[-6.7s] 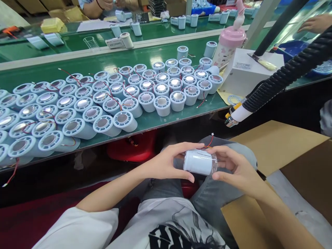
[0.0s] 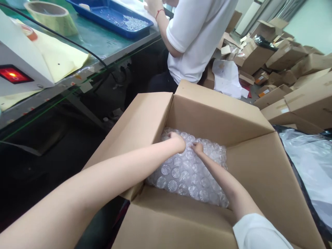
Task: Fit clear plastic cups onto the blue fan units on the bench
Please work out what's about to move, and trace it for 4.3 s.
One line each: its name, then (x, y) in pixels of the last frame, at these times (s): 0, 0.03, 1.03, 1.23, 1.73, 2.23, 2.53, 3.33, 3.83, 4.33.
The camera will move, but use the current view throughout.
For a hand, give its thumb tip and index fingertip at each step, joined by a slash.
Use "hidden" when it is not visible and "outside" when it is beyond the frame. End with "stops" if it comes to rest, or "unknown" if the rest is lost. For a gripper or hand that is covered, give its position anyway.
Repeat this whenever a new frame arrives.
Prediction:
thin clear plastic wrap: (189, 159) (189, 159) (198, 134) (195, 142) (190, 144) (189, 142) (190, 143) (189, 143) (193, 140) (197, 145)
left hand: (188, 146)/(185, 140) (189, 146)/(187, 140) (197, 124)/(195, 121) (203, 129)/(202, 123) (203, 125)/(195, 126) (196, 131)/(191, 128) (197, 131)/(191, 128) (195, 136)/(191, 131) (191, 131)/(193, 125) (196, 144)/(194, 139)
right hand: (188, 145)/(190, 143) (189, 145)/(191, 143) (202, 124)/(192, 127) (197, 124)/(191, 125) (191, 146)/(191, 145) (191, 135)/(190, 135) (189, 147)/(187, 147) (193, 145)/(193, 146) (190, 150)/(191, 149) (194, 137)/(195, 138)

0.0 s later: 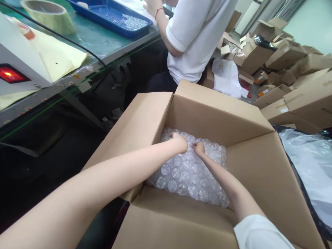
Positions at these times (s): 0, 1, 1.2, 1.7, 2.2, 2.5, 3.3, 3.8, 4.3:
thin clear plastic wrap: (189, 159) (198, 135) (195, 143) (190, 144) (189, 142) (190, 143) (189, 144) (193, 141) (197, 145)
left hand: (189, 146)/(187, 140) (197, 124)/(195, 121) (204, 129)/(202, 123) (204, 125)/(195, 126) (196, 131)/(191, 128) (197, 131)/(191, 128) (195, 136)/(191, 131) (191, 131)/(193, 125) (196, 145)/(194, 139)
right hand: (189, 145)/(191, 144) (202, 125)/(192, 127) (197, 124)/(191, 125) (191, 146)/(191, 145) (191, 135)/(190, 135) (189, 147)/(187, 148) (193, 145)/(193, 146) (190, 150)/(191, 149) (194, 138)/(195, 138)

